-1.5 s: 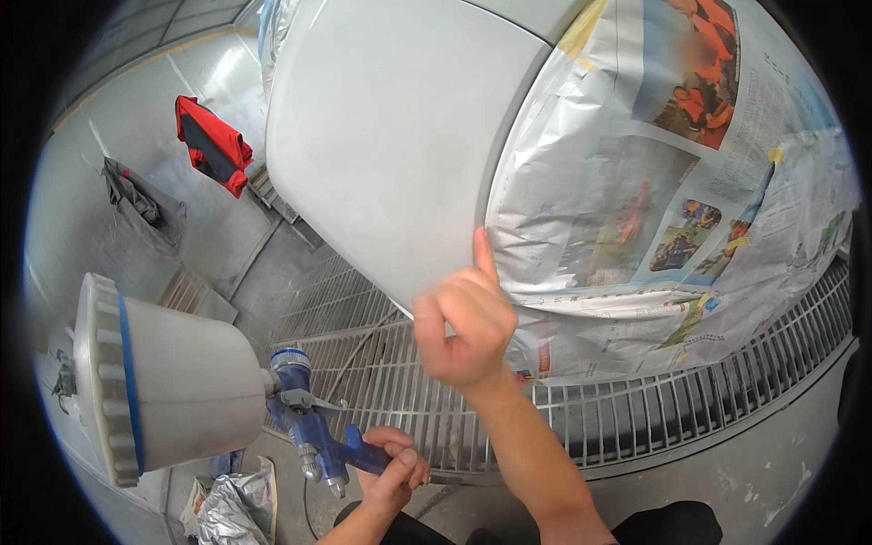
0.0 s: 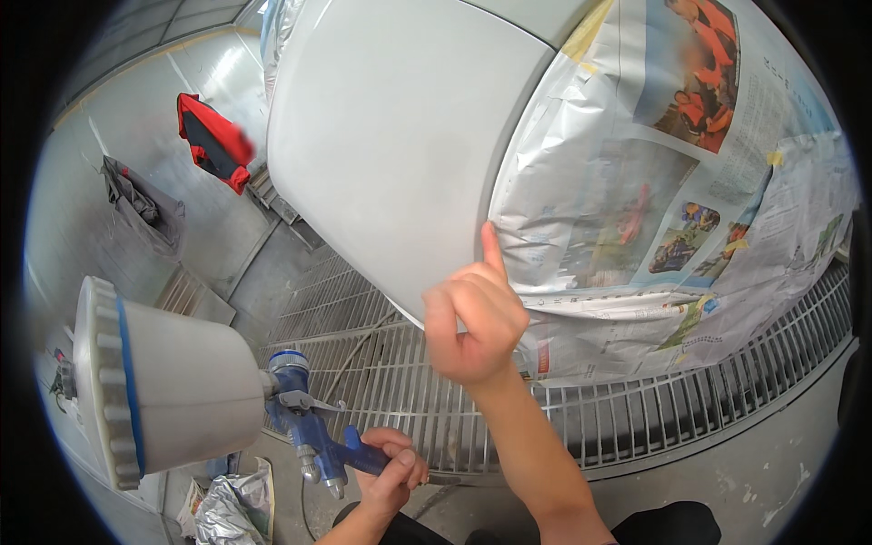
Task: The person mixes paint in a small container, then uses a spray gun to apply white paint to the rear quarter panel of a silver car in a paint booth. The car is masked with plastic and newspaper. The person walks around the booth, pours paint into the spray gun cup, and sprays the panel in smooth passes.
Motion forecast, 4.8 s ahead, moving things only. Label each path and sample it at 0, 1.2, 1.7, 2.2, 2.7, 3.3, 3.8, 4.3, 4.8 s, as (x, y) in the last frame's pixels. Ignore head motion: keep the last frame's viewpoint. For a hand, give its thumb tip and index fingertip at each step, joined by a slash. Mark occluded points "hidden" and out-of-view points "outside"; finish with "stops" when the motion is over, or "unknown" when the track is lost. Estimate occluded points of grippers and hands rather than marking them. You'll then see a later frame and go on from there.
right hand: (432, 289)/(439, 311) (437, 289)/(442, 309) (461, 305)/(463, 320) (442, 296)/(446, 313) (434, 291)/(440, 310) (440, 300)/(443, 318) (439, 304)/(443, 323) (433, 294)/(439, 316) unknown

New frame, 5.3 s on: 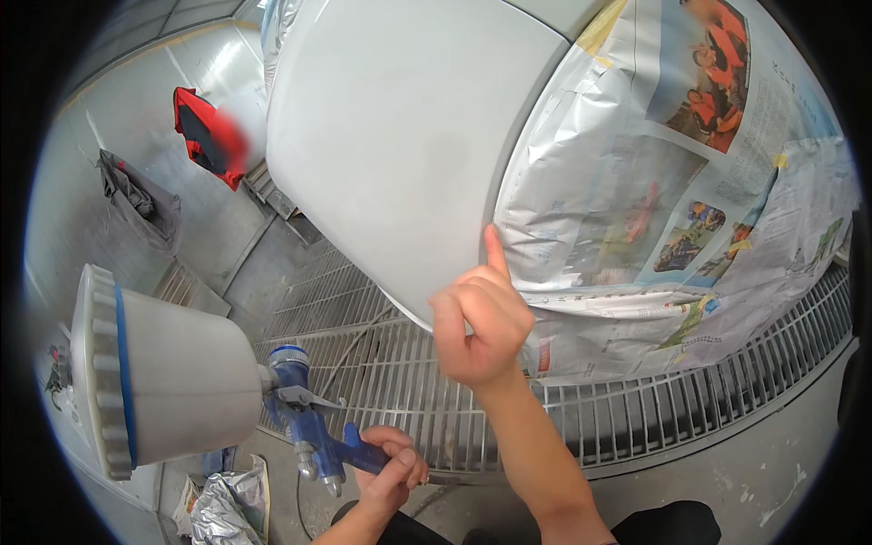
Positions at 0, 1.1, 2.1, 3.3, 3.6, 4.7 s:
right hand: (439, 293)/(444, 313) (442, 297)/(446, 316) (442, 299)/(447, 317) (431, 310)/(438, 317) stops

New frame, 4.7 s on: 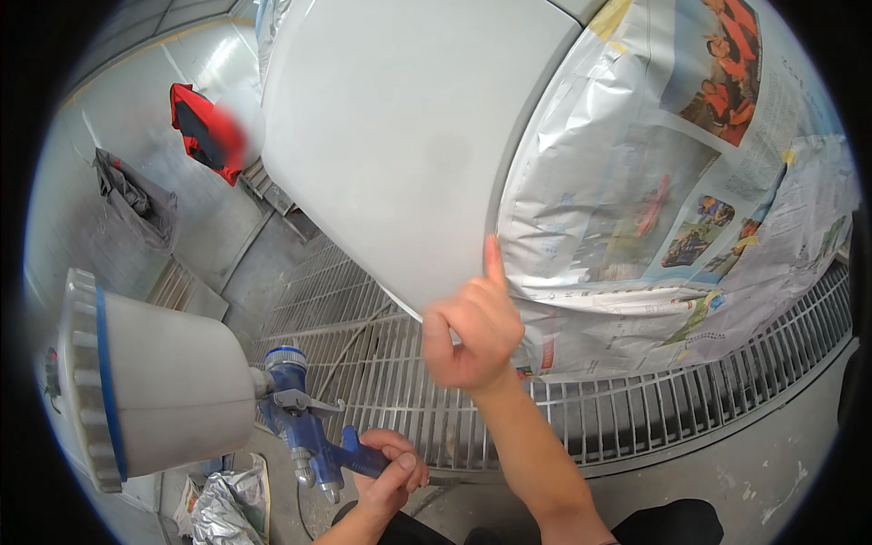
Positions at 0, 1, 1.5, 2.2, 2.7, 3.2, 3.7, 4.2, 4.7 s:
right hand: (432, 310)/(435, 323) (437, 304)/(439, 320) (433, 293)/(433, 309) (436, 313)/(440, 326) (444, 324)/(447, 341) (441, 304)/(443, 322) (440, 306)/(442, 325) (443, 318)/(442, 336) (457, 329)/(452, 344)

